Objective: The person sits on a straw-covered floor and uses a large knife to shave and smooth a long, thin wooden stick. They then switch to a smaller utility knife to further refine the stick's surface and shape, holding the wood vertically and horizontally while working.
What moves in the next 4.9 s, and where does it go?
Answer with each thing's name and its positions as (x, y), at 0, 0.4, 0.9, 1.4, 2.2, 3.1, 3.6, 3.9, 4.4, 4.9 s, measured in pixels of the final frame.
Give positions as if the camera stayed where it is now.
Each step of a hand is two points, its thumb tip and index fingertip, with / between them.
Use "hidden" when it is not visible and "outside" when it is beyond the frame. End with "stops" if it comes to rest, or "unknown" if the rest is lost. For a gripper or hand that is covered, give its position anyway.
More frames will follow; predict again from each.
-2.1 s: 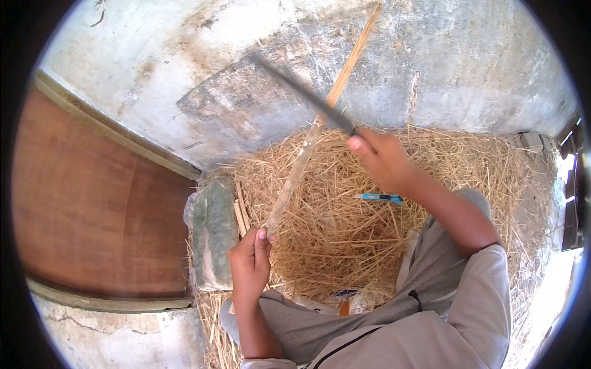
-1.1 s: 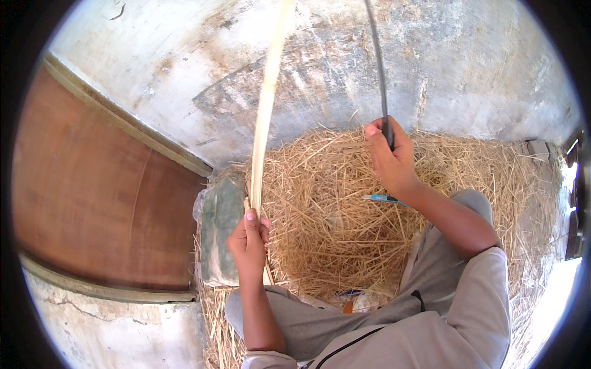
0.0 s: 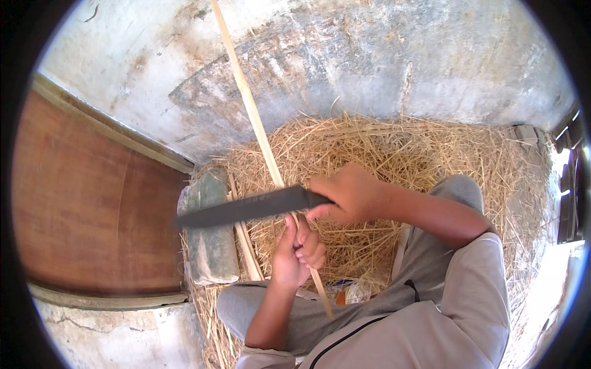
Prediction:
long thin wooden stick: (260, 136) (261, 136) (253, 138) (242, 144) (237, 144) (237, 142) (235, 143) (240, 141) (250, 140) (268, 135)
large black knife: (268, 204) (336, 99) (283, 240) (259, 196) (260, 235) (260, 225) (270, 236) (258, 180) (278, 239) (275, 110)
left hand: (283, 216)/(301, 241) (281, 212)/(296, 237) (274, 218)/(286, 241) (263, 220)/(274, 242) (261, 224)/(270, 250) (263, 225)/(273, 249) (262, 228)/(270, 253) (267, 225)/(276, 252) (273, 232)/(279, 260) (286, 226)/(294, 251)
right hand: (312, 218)/(320, 196) (344, 176)/(344, 170) (320, 221)/(327, 192) (305, 207)/(325, 190) (305, 230)/(319, 202) (301, 220)/(314, 191) (313, 225)/(323, 196) (300, 208)/(316, 186) (307, 209)/(318, 182) (311, 141)/(337, 136)

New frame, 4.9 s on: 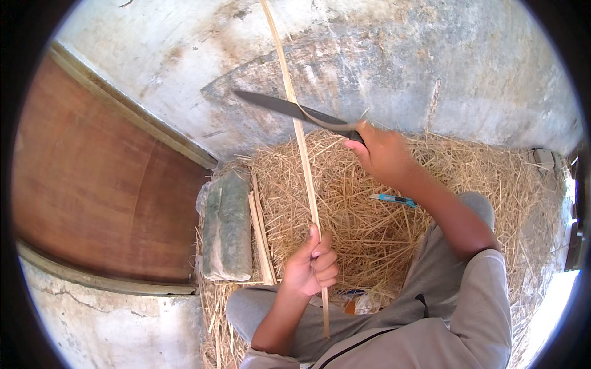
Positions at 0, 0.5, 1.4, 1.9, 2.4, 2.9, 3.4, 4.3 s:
long thin wooden stick: (301, 138) (311, 134) (313, 134) (310, 131) (306, 132) (317, 134) (339, 139) (329, 137)
large black knife: (309, 115) (351, 78) (316, 114) (329, 72) (300, 116) (303, 191) (294, 98) (310, 152)
left hand: (310, 228)/(315, 253) (317, 237)/(318, 264) (320, 226)/(328, 254) (318, 228)/(327, 255) (323, 229)/(332, 252) (328, 233)/(335, 257) (341, 229)/(347, 253) (331, 234)/(335, 257)
right hand: (342, 149)/(366, 145) (364, 108)/(378, 118) (342, 140)/(360, 131) (349, 101)/(366, 104) (335, 148)/(354, 137) (338, 166)/(351, 146) (326, 122)/(348, 109) (346, 162)/(366, 146)

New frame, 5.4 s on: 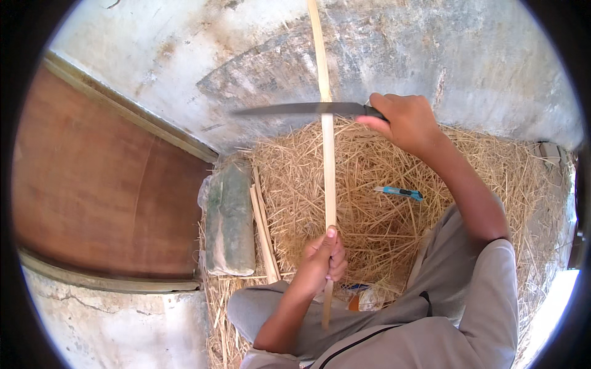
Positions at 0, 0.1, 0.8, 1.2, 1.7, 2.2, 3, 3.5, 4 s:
long thin wooden stick: (328, 129) (327, 130) (321, 113) (336, 117) (332, 112) (339, 121) (260, 124) (253, 140) (267, 134)
large black knife: (319, 108) (314, 113) (324, 126) (355, 75) (344, 130) (348, 110) (366, 180) (369, 234) (369, 234)
left hand: (328, 228)/(332, 253) (328, 229)/(333, 254) (321, 230)/(325, 256) (340, 226)/(345, 251) (341, 221)/(345, 239) (340, 220)/(345, 234) (306, 215)/(311, 219) (290, 213)/(297, 213) (293, 202)/(300, 197)
right hand: (359, 126)/(380, 113) (354, 136)/(378, 120) (368, 132)/(392, 117) (383, 111)/(397, 113) (379, 145)/(397, 127) (381, 133)/(399, 123) (368, 180)/(375, 196) (397, 197)/(401, 192) (389, 193)/(392, 187)

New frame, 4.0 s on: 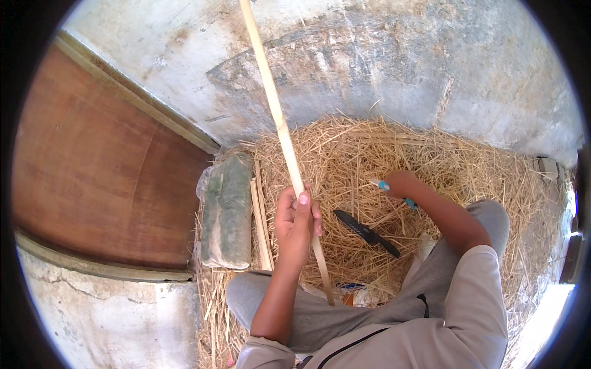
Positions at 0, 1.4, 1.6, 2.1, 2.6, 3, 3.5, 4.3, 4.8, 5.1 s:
long thin wooden stick: (281, 125) (322, 132) (336, 156) (337, 177) (337, 187) (359, 203) (350, 207) (351, 220) (337, 183) (340, 168)
blue utility knife: (393, 192) (463, 79) (448, 95) (379, 116) (351, 166) (367, 194) (359, 194) (375, 161) (340, 172) (340, 150)
left hand: (302, 193)/(308, 189) (322, 189)/(348, 197) (333, 177)/(351, 178) (336, 190)/(342, 190) (341, 193)/(344, 198) (362, 212)/(360, 217) (351, 215)/(353, 221) (350, 232)/(351, 231) (338, 195)/(339, 199) (341, 172)/(341, 175)
right hand: (391, 194)/(394, 189) (421, 81)/(408, 100) (407, 98)/(399, 112) (359, 129)/(359, 128) (355, 174)/(366, 173) (368, 203)/(377, 198) (360, 205)/(372, 196) (373, 169)/(391, 177) (342, 182)/(353, 183) (345, 158)/(359, 161)

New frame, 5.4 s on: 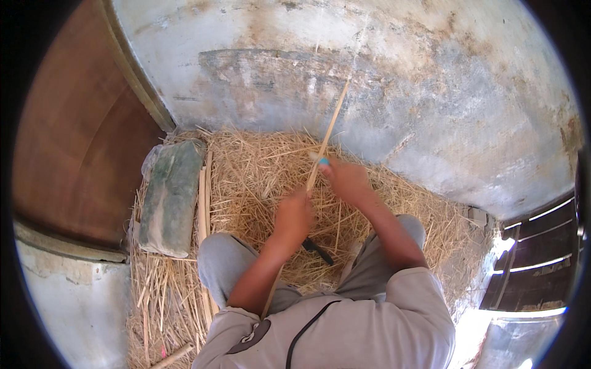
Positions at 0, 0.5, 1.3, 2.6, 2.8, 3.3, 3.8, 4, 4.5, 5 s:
long thin wooden stick: (308, 190) (321, 217) (300, 251) (297, 282) (292, 277) (298, 274) (306, 274) (309, 275) (301, 267) (305, 275)
blue utility knife: (324, 162) (351, 167) (357, 190) (335, 200) (308, 244) (317, 245) (333, 233) (367, 179) (326, 212) (319, 237)
left hand: (310, 196)/(308, 198) (317, 233)/(315, 231) (292, 263)/(296, 267) (292, 292)/(299, 296) (290, 287)/(294, 288) (298, 284)/(301, 285) (302, 285)/(310, 286) (306, 286)/(310, 285) (300, 275)/(308, 275) (301, 284)/(311, 286)
right hand: (324, 164)/(332, 166) (349, 173)/(359, 169) (362, 193)/(366, 199) (335, 207)/(339, 214) (312, 247)/(317, 247) (321, 246)/(327, 240) (340, 226)/(348, 225) (360, 190)/(366, 194) (329, 217)/(338, 212) (408, 142)/(408, 148)

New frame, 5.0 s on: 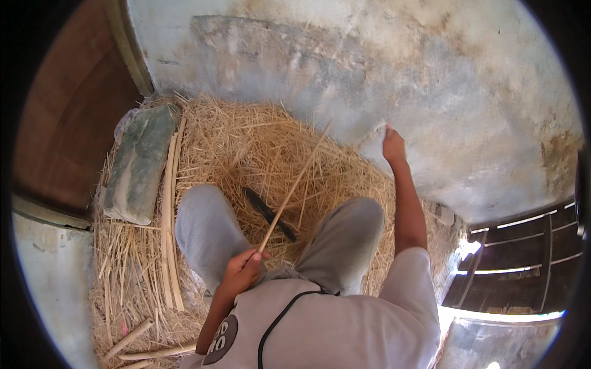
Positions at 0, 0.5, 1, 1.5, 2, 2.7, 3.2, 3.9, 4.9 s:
long thin wooden stick: (263, 245) (267, 239) (266, 246) (269, 247) (271, 242) (260, 245) (259, 221) (256, 228) (266, 231)
blue utility knife: (279, 207) (271, 233) (294, 216) (312, 184) (318, 167) (353, 148) (267, 215) (379, 123) (277, 227)
left hand: (259, 255)/(268, 258) (261, 248)/(269, 254) (261, 248)/(271, 256) (263, 252)/(273, 259) (266, 248)/(272, 255) (256, 253)/(267, 257) (260, 226)/(262, 230) (256, 237)/(258, 242) (267, 238)/(260, 240)
right hand: (378, 126)/(378, 133) (277, 233)/(286, 232) (296, 221)/(307, 219) (314, 189)/(323, 195) (317, 174)/(329, 176) (355, 148)/(356, 159) (268, 222)/(280, 221) (373, 129)/(371, 138) (279, 230)/(293, 230)

